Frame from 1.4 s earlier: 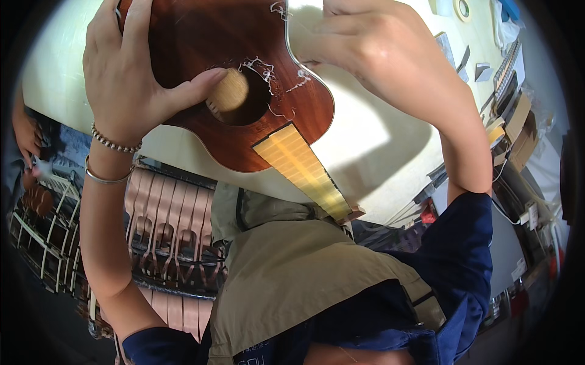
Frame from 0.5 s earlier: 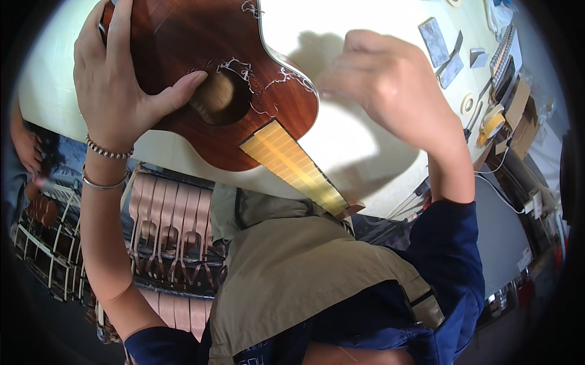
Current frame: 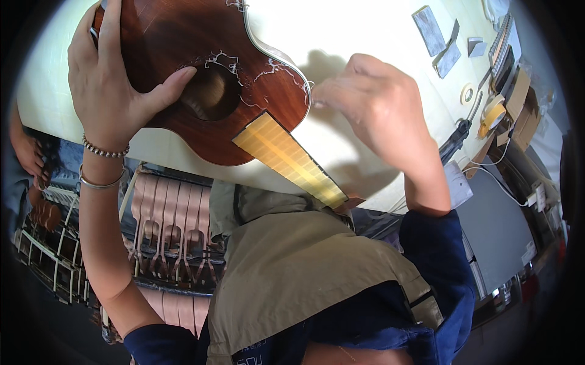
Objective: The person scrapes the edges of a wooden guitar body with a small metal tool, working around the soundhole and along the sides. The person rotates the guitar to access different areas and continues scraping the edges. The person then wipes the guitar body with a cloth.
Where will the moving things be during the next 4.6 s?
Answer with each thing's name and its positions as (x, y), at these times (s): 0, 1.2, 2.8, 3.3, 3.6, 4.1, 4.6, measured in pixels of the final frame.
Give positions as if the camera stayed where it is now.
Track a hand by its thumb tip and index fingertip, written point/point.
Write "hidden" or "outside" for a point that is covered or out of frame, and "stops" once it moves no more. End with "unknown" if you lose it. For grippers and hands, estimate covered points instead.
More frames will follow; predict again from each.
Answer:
small wooden guitar: (207, 84) (217, 94) hidden hidden (211, 82) hidden hidden
small metal scraper blade: (317, 103) (339, 115) (307, 122) stops
left hand: (186, 63)/outside (292, 145)/(295, 54) unknown
right hand: (337, 95)/(326, 92) (336, 119)/(337, 113) (315, 123)/(318, 117) (314, 128)/(316, 113) (309, 126)/(317, 114) stops

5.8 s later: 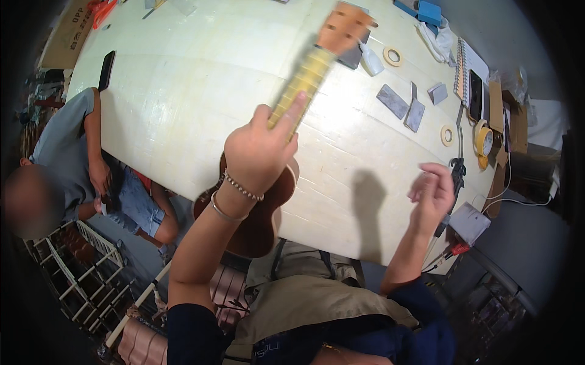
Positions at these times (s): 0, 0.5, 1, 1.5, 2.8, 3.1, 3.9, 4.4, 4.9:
small wooden guitar: (258, 187) (262, 207) (261, 207) (259, 206) (260, 209) (262, 204) (264, 199) (255, 208) (255, 208)
small metal scraper blade: (331, 164) (294, 152) (281, 155) (283, 158) (299, 185) (295, 204) (288, 271) (273, 156) (293, 187)
left hand: (289, 133)/(306, 97) (277, 188)/(266, 133) (277, 186)/(264, 136) (276, 185)/(263, 137) (274, 176)/(267, 134) (275, 173)/(262, 130) (278, 168)/(264, 127) (269, 181)/(258, 135) (269, 180)/(257, 134)
right hand: (427, 171)/(421, 167) (297, 152)/(290, 152) (290, 149)/(281, 150) (297, 151)/(285, 153) (308, 193)/(303, 188) (305, 208)/(300, 203) (297, 278)/(292, 274) (286, 156)/(278, 150) (298, 196)/(295, 184)

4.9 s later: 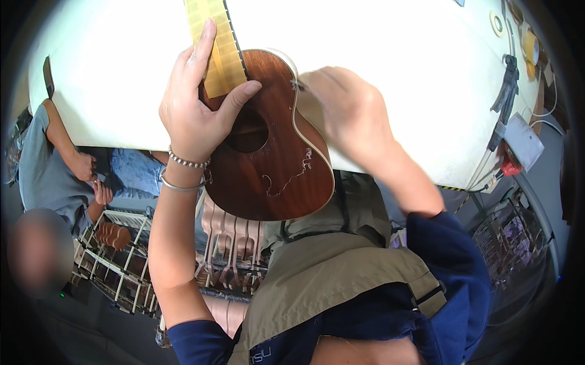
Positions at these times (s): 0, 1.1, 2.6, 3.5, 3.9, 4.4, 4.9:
small wooden guitar: (247, 135) (242, 134) (258, 105) (250, 135) (245, 137) (242, 138) (238, 136)
small metal scraper blade: (301, 86) (250, 44) (337, 186) (300, 28) (261, 36) (255, 42) (256, 43)
left hand: (259, 85)/(214, 21) (252, 79)/(211, 18) (269, 49)/(220, 1) (276, 89)/(215, 20) (272, 94)/(211, 19) (267, 91)/(198, 30) (270, 95)/(197, 27)
right hand: (313, 100)/(303, 81) (265, 36)/(267, 35) (343, 197)/(338, 188) (295, 38)/(291, 31) (272, 44)/(262, 34) (267, 51)/(246, 44) (269, 54)/(250, 47)

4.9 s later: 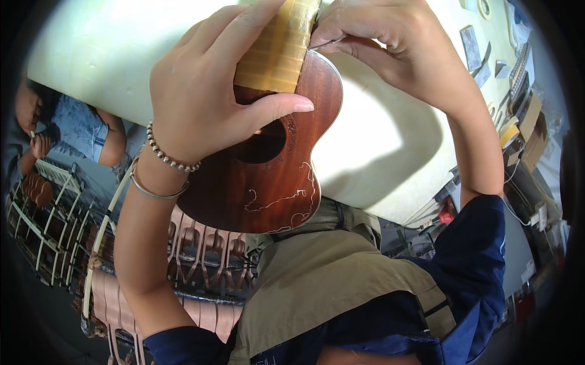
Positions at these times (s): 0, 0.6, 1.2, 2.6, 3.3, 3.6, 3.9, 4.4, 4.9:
small wooden guitar: (258, 142) (260, 142) (262, 142) (265, 139) (266, 135) (275, 136) (271, 133) (265, 132) (260, 127)
small metal scraper blade: (325, 44) (328, 45) (346, 56) (357, 122) (344, 140) (357, 133) (343, 146) (336, 158) (334, 166)
left hand: (306, 107)/outside (303, 101)/outside (308, 103)/outside (299, 87)/outside (308, 88)/outside (321, 91)/outside (317, 88)/outside (311, 84)/outside (309, 82)/outside
right hand: (329, 63)/(317, 45) (334, 59)/(326, 38) (350, 65)/(343, 51) (355, 127)/(357, 118) (345, 140)/(344, 134) (354, 135)/(354, 128) (338, 145)/(343, 142) (336, 154)/(339, 152) (347, 161)/(341, 158)

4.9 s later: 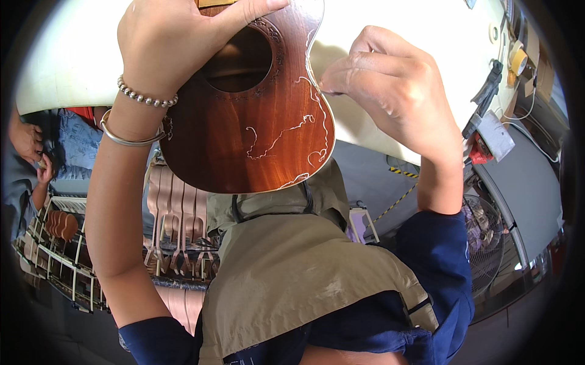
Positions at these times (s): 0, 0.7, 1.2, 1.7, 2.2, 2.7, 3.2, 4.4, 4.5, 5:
small wooden guitar: (236, 64) (231, 64) (233, 62) (239, 58) (243, 51) (252, 56) (260, 53) (310, 3) outside outside
small metal scraper blade: (333, 93) (318, 74) (341, 145) (341, 145) (347, 141) (349, 143) (316, 172) outside outside (424, 34)
left hand: (274, 7)/outside (265, 2)/outside outside outside outside outside outside (336, 89)/outside (339, 98)/outside (342, 90)/outside
right hand: (347, 87)/(337, 80) (336, 81)/(323, 72) (358, 135)/(343, 133) (352, 147)/(343, 139) (354, 145)/(351, 138) (350, 148)/(352, 141) (321, 176)/(324, 171) (433, 1)/outside outside (441, 46)/(431, 34)

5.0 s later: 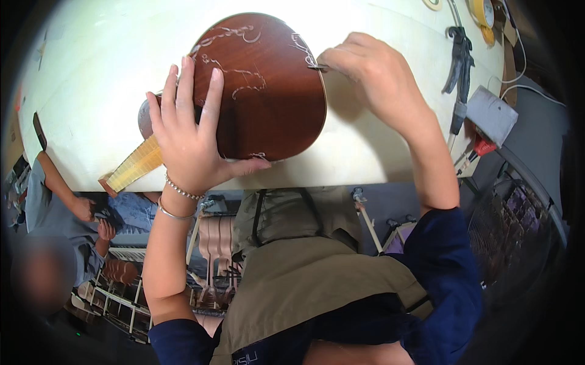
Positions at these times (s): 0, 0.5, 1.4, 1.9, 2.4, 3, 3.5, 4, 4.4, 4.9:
small wooden guitar: (206, 108) (213, 106) (193, 116) (190, 119) (186, 121) (191, 117) (192, 116) (193, 112) stops
small metal scraper blade: (318, 67) (325, 131) (290, 18) (277, 21) (267, 18) (281, 20) (321, 62) (319, 45) (332, 109) (332, 111)
left hand: (265, 157)/(217, 66) (262, 144)/(239, 57) (267, 170)/(211, 78) unknown
right hand: (342, 66)/(326, 62) (333, 145)/(324, 131) (294, 21)/(285, 15) (294, 25)/(283, 13) (284, 22)/(267, 14) (301, 29)/(286, 20) (331, 64)/(314, 54) (326, 47)/(309, 40) (335, 106)/(332, 101) (334, 107)/(331, 104)

